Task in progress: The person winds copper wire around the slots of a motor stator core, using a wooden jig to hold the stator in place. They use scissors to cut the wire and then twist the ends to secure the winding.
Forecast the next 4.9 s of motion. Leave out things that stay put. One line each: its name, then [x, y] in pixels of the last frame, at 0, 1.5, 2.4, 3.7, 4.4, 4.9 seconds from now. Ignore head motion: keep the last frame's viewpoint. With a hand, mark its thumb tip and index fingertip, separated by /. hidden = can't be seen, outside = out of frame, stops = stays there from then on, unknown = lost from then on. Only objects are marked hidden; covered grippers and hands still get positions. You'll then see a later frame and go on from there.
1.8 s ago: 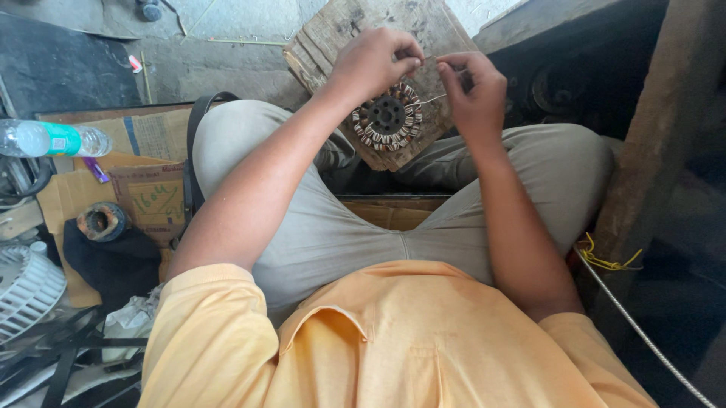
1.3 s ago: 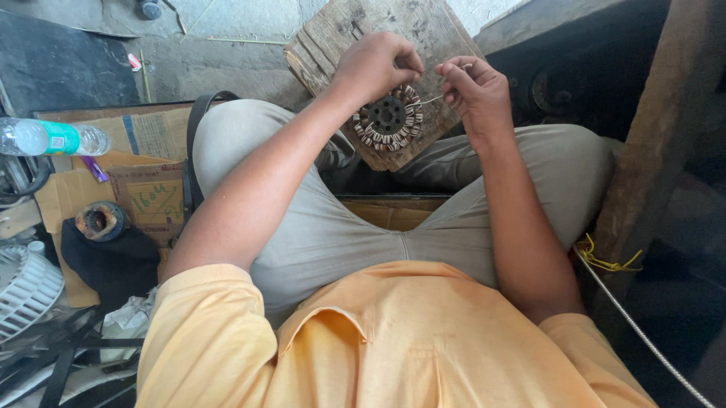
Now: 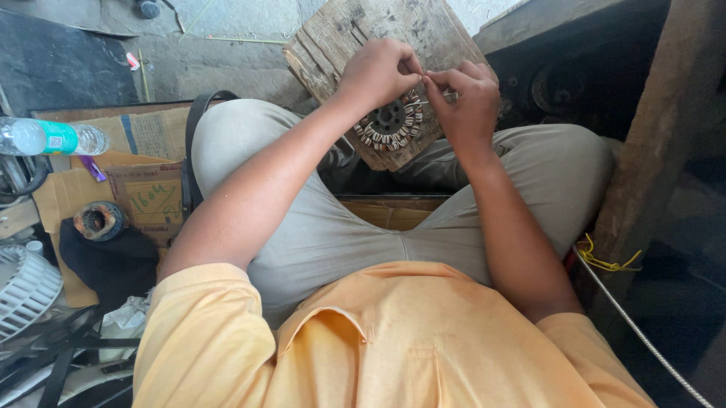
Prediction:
white binding string: [431, 91] [437, 102] [433, 104] [418, 129] [455, 89] [466, 89]
left hand: [417, 77]/[415, 76] [390, 81]/[389, 76] [390, 102]/[380, 85] [363, 156]/[355, 154] [402, 36]/[394, 51] [425, 69]/[416, 68]
right hand: [427, 80]/[432, 76] [422, 95]/[432, 96] [421, 103]/[434, 102] [415, 107]/[416, 92] [505, 51]/[498, 49] [486, 51]/[492, 43]

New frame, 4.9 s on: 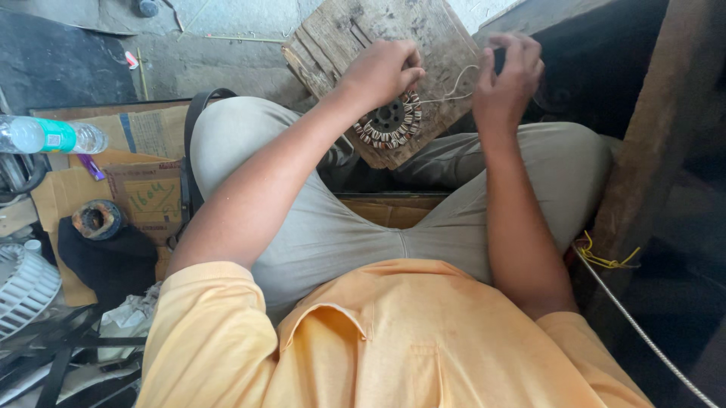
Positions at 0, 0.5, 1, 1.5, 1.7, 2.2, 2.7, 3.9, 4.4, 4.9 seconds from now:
white binding string: [465, 91] [449, 102] [447, 101] [440, 102] [434, 103] [441, 89] [457, 80] [438, 109] [447, 84] [437, 85]
left hand: [424, 71]/[414, 69] [419, 62]/[413, 63] [400, 80]/[395, 75] [411, 94]/[407, 79] [413, 87]/[412, 77] [422, 84]/[418, 79] [418, 72]/[413, 69] [392, 96]/[388, 87] [396, 98]/[382, 84] [401, 101]/[400, 105]
right hand: [485, 53]/[491, 44] [449, 63]/[454, 58] [431, 87]/[442, 89] [428, 92]/[435, 91] [435, 83]/[440, 78] [429, 82]/[431, 74] [441, 73]/[444, 73] [425, 111]/[437, 106] [431, 87]/[438, 90] [422, 89]/[432, 87]

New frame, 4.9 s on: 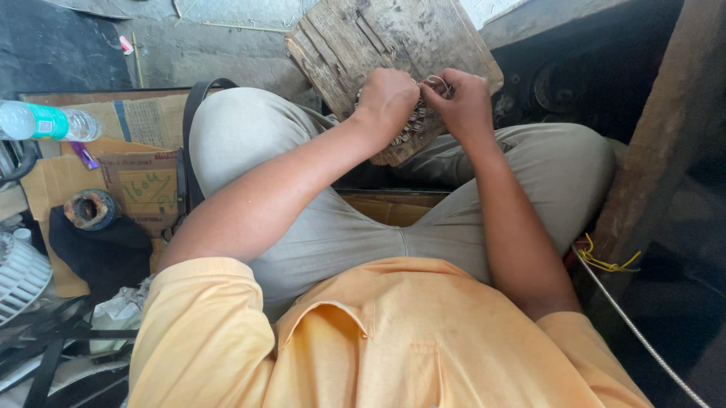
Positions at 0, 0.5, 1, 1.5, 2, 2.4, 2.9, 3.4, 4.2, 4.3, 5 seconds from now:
white binding string: [438, 80] [436, 81] [431, 80] [431, 77] [416, 96] [404, 87] [439, 55] [459, 95] [429, 82] [426, 84] [424, 84]
left hand: [400, 96]/[399, 100] [392, 103]/[395, 101] [395, 101]/[399, 99] [404, 106]/[407, 106] [389, 144]/[377, 146] [360, 140]/[357, 140] [398, 81]/[393, 87] [402, 76]/[393, 73] [431, 70]/[425, 61] [428, 76]/[420, 70] [417, 77]/[411, 71]
right hand: [422, 85]/[433, 83] [419, 87]/[432, 86] [418, 91]/[430, 79] [429, 81]/[434, 70] [443, 67]/[435, 63] [421, 88]/[419, 79] [451, 80]/[445, 68] [471, 51]/[475, 46] [442, 65]/[442, 65] [443, 67]/[444, 66] [435, 72]/[444, 71]

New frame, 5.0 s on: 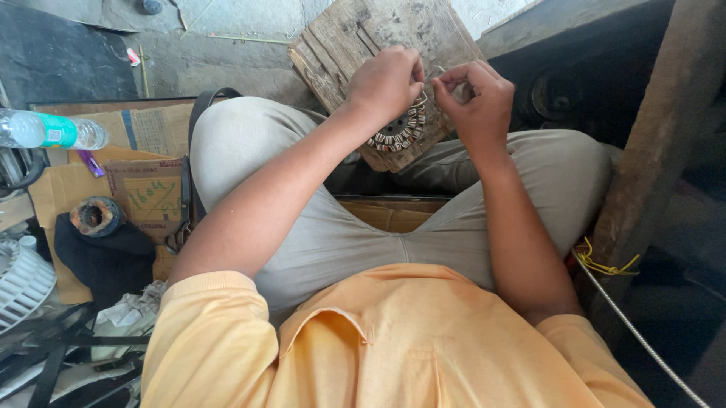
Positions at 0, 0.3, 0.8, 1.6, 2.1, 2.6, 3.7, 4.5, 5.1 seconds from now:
left hand: [419, 87]/[413, 81] [421, 84]/[415, 80] [435, 83]/[427, 80] [389, 99]/[390, 94] [409, 83]/[406, 80] [383, 96]/[387, 91] [386, 101]/[388, 96] [389, 101]/[390, 95] [392, 103]/[390, 102]
right hand: [437, 81]/[445, 81] [434, 81]/[444, 76] [439, 81]/[446, 73] [422, 87]/[431, 90] [425, 90]/[431, 83] [424, 100]/[435, 99] [425, 104]/[437, 105] [421, 98]/[432, 94] [419, 91]/[432, 87]

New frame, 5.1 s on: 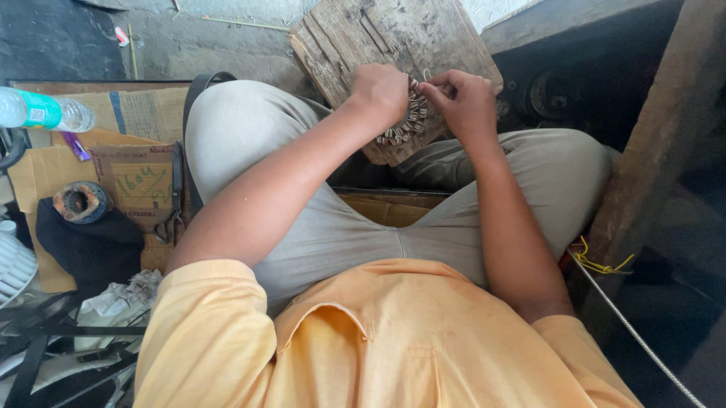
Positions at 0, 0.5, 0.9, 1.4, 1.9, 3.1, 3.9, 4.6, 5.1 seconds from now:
white binding string: [425, 77] [405, 106] [388, 109] [450, 97] [454, 99] [456, 101] [440, 101] [438, 94] [434, 83]
left hand: [392, 98]/[390, 96] [372, 138]/[371, 136] [334, 113]/[324, 113] outside/[401, 24] [423, 34]/[411, 38] [428, 65]/[416, 60] [385, 90]/[384, 84] [383, 89]/[384, 84] [402, 102]/[393, 91]
right hand: [421, 87]/[433, 83] [428, 85]/[421, 79] [421, 91]/[415, 81] [477, 57]/[474, 56] [447, 76]/[457, 60] [458, 62]/[461, 60] [429, 98]/[435, 94] [428, 99]/[432, 92] [423, 86]/[432, 85]

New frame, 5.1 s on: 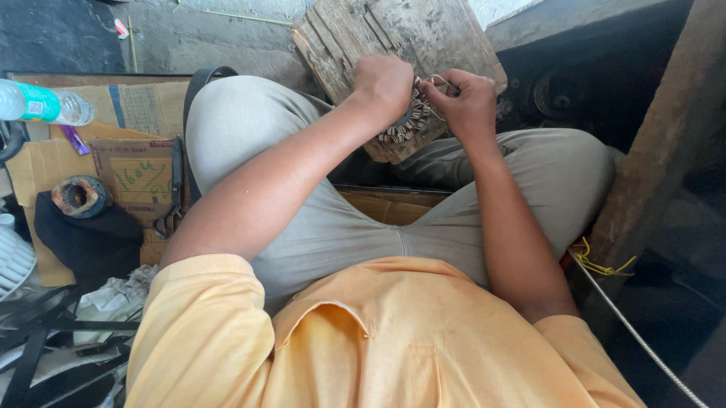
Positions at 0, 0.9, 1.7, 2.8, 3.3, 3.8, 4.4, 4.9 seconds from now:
white binding string: [437, 80] [407, 104] [406, 108] [449, 97] [455, 104] [438, 110] [432, 104] [426, 93]
left hand: [404, 99]/[395, 88] [375, 164]/[364, 158] [376, 136]/[372, 132] [422, 76]/[409, 76] [395, 72]/[400, 71] [395, 77]/[398, 75] [395, 84]/[396, 79] [409, 101]/[403, 91]
right hand: [426, 83]/[435, 83] [432, 88]/[418, 68] [420, 105]/[417, 89] [451, 67]/[455, 62] [437, 92]/[446, 90] [429, 101]/[438, 104] [435, 82]/[443, 83] [428, 85]/[436, 86]

